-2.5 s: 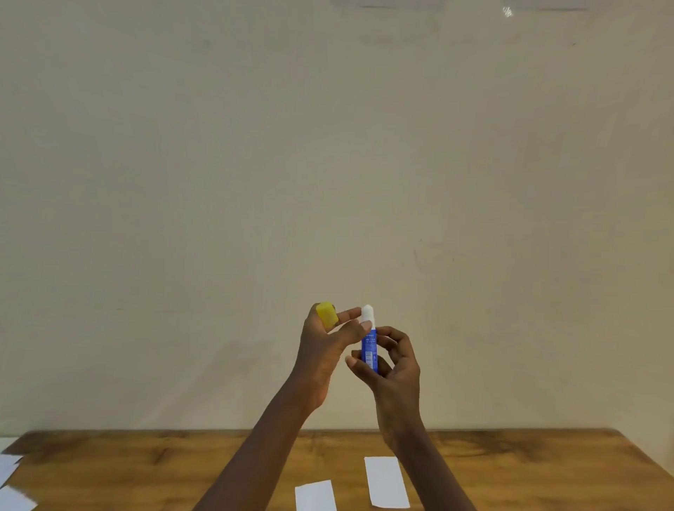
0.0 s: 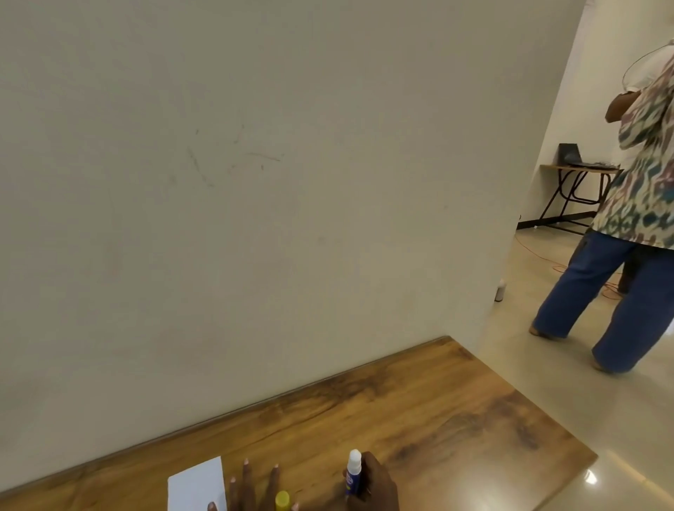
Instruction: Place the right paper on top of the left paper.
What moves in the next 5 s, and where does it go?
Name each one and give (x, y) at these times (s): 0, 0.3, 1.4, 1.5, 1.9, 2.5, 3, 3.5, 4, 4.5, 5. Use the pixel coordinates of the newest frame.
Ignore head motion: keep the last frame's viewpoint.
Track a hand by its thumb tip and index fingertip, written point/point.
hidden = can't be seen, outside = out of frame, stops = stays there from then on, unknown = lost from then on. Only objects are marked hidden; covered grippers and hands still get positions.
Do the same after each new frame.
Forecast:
blue glue stick: hidden hidden outside outside (305, 507) (336, 469) (343, 468) stops

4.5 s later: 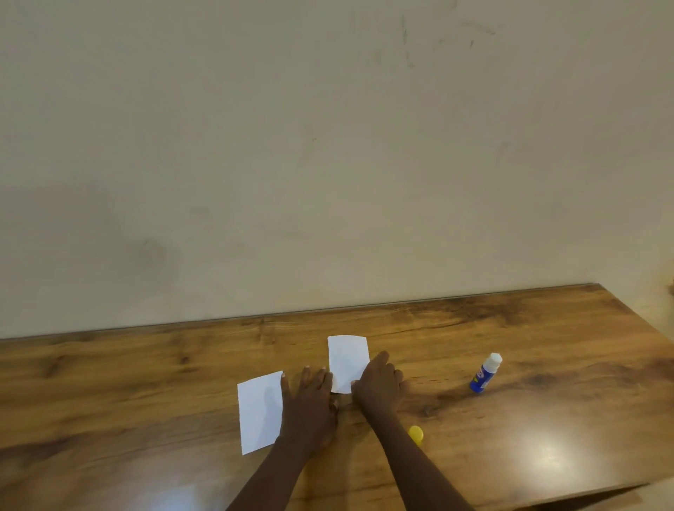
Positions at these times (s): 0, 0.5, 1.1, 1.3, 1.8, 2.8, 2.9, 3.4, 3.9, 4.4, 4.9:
small white paper: (349, 363) (351, 355) (284, 388) (273, 399) (265, 406) (263, 410) (261, 411) (261, 409) (261, 409) (261, 409) (266, 405)
left hand: (339, 390)/(331, 360) (333, 382)/(327, 355) (223, 415)/(217, 383) (230, 406)/(228, 373) (235, 415)/(235, 392) (243, 417)/(241, 397) (242, 417)/(240, 397) (244, 419)/(241, 399) (243, 420)/(241, 402) (236, 413)/(238, 387) (237, 416)/(239, 398)
right hand: (357, 378)/(381, 357) (365, 357)/(370, 353) (304, 386)/(306, 378) (293, 395)/(296, 389) (284, 400)/(285, 396) (276, 404)/(287, 376) (274, 417)/(271, 381) (279, 400)/(285, 370) (241, 494)/(247, 467) (240, 418)/(236, 402) (266, 399)/(299, 372)

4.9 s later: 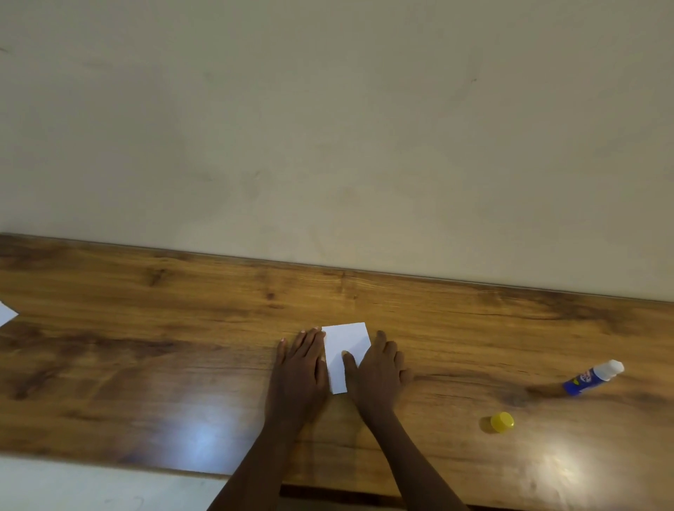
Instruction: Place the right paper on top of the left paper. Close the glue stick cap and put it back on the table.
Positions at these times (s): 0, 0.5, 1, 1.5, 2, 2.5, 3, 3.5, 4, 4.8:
blue glue stick: (593, 377) (593, 377) (593, 377) (593, 377) (593, 377) (593, 377) (586, 369) (555, 259) (436, 208) outside
yellow glue cap: (502, 421) (502, 421) (502, 421) (522, 424) (541, 427) (653, 418) outside (656, 258) (521, 116) (658, 162)
small white paper: (348, 356) (364, 337) (375, 297) stops
small white paper: hidden (365, 338) (378, 295) hidden hidden hidden hidden hidden hidden hidden
left hand: (322, 359)/(319, 343) (322, 354)/(320, 318) (323, 353)/(318, 322) (326, 354)/(318, 323) (329, 355)/(322, 329) (564, 383)/(525, 328) (591, 372)/(572, 351) (554, 261)/(537, 262) (447, 205)/(422, 207) outside
right hand: (350, 350)/(382, 332) (369, 337)/(379, 329) (371, 306)/(394, 297) (464, 390)/(482, 365) (525, 431)/(535, 410) (627, 417)/(644, 403) (658, 422)/outside (630, 258)/(652, 229) (501, 144)/(513, 99) (648, 54)/(588, 98)

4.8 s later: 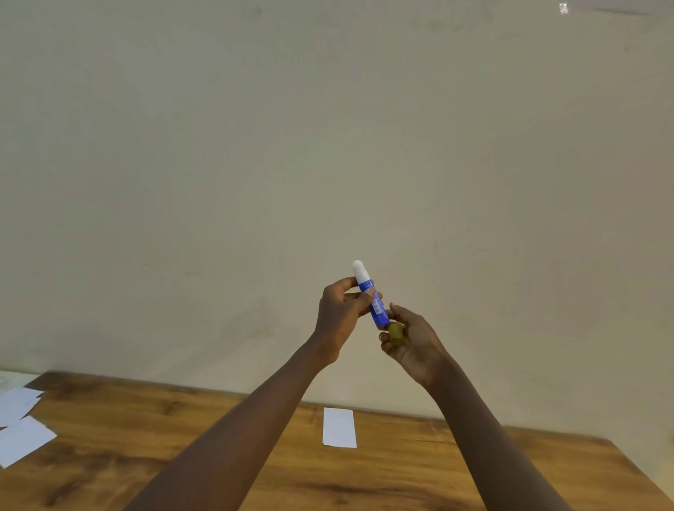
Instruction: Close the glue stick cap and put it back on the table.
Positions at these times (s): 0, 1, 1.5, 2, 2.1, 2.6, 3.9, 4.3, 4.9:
blue glue stick: (371, 294) (380, 271) (380, 268) (378, 268) (377, 267) (375, 264) (377, 261) (376, 263) (360, 278)
yellow glue cap: (396, 333) (392, 327) (394, 328) hidden hidden hidden hidden (383, 313) hidden
left hand: (371, 288)/(370, 280) (378, 267)/(380, 258) (378, 265)/(384, 258) (376, 265)/(377, 257) (372, 264)/(376, 257) (372, 260)/(375, 252) (374, 251)/(369, 248) (373, 255)/(376, 253) (353, 265)/(358, 270)
right hand: (390, 305)/(376, 316) (397, 291)/(375, 308) (408, 282)/(369, 297) (381, 288)/(381, 286) (383, 283)/(379, 286) (383, 285)/(376, 282) (382, 279)/(383, 277) (391, 275)/(373, 292) (369, 294)/(376, 291)

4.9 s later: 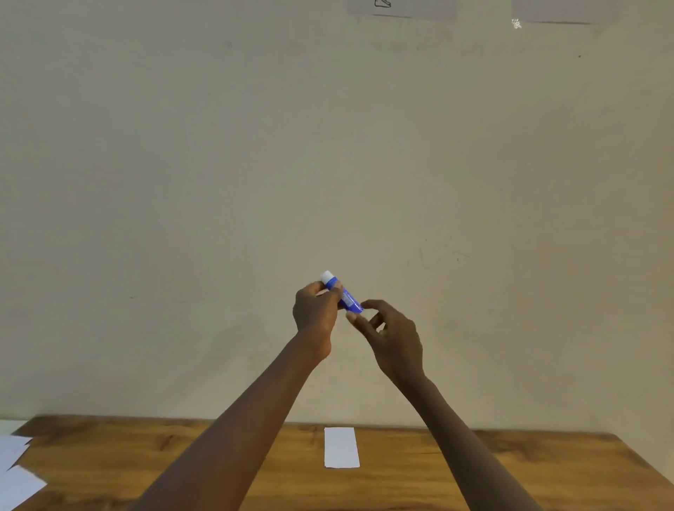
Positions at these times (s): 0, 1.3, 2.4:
blue glue stick: (342, 294) (357, 282) (392, 430)
yellow glue cap: hidden (382, 275) (395, 413)
left hand: (335, 281)/(340, 286) (371, 287)/(354, 267) (335, 434)/(323, 407)
right hand: (352, 309)/(360, 306) (367, 274)/(373, 270) (393, 424)/(395, 414)

